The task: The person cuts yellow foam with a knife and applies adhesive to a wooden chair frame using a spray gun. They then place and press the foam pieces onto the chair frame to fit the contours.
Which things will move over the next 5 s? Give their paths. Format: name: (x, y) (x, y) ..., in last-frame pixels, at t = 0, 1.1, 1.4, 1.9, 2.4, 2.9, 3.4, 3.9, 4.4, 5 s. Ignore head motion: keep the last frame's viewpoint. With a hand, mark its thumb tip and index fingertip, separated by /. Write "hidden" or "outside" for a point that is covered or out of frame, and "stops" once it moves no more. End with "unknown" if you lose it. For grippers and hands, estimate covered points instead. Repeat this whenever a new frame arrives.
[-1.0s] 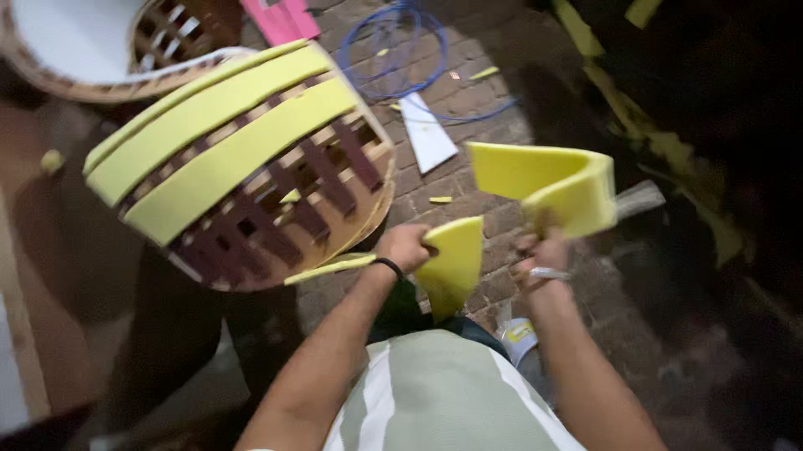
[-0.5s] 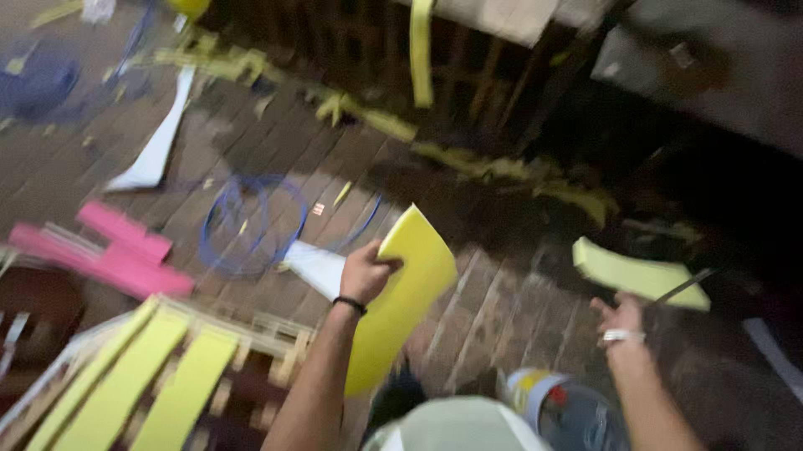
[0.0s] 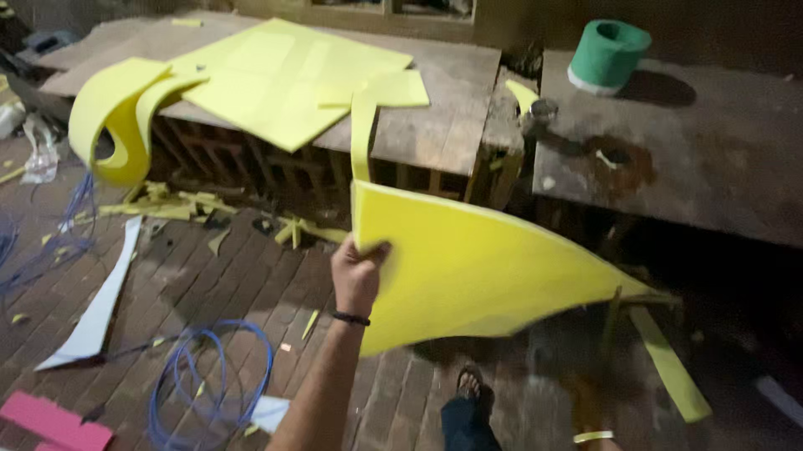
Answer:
large yellow foam sheet: (470, 269) (339, 111) (330, 108) (358, 93) (358, 93) hidden hidden hidden hidden hidden
long metal knife: (611, 328) (410, 116) (410, 116) (410, 116) (410, 116) hidden hidden hidden hidden hidden
metal spray gun with blue hose: (536, 121) (536, 121) (536, 121) (521, 116) (481, 55) (388, 271) (319, 447) outside outside outside
left hand: (380, 248)/(380, 237) (256, 101)/(237, 110) (310, 121)/(284, 107) (387, 142)/(386, 141) (452, 181)/(440, 179) (464, 296)/(460, 300) (433, 405)/(414, 418) outside outside outside
right hand: (569, 361)/(574, 364) (425, 142)/(435, 127) (493, 142)/(498, 141) (507, 131)/(526, 126) (473, 87)/(478, 58) (409, 279)/(359, 257) outside/(340, 441) outside outside outside

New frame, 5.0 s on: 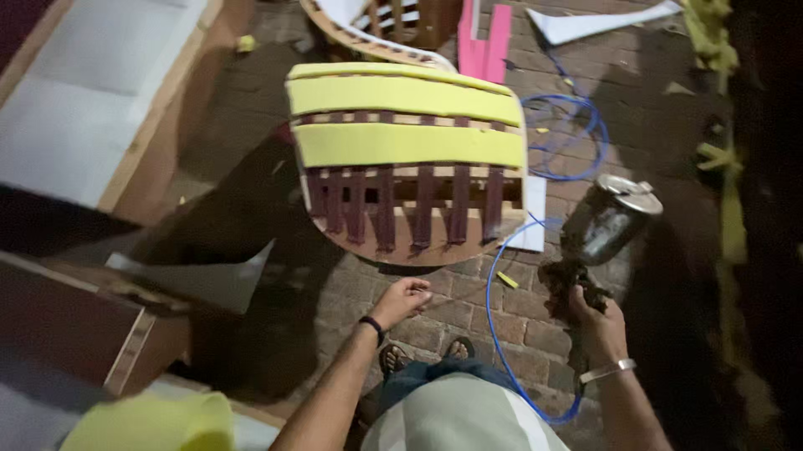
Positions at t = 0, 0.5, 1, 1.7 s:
metal spray gun with blue hose: (596, 244) (590, 252) (477, 251) (261, 224)
left hand: (427, 296)/(427, 287) (402, 306)/(402, 298) (365, 293)/(368, 286) (304, 294)/(310, 288)
right hand: (571, 286)/(558, 289) (549, 289)/(549, 284) (483, 305)/(488, 290) (347, 288)/(357, 279)

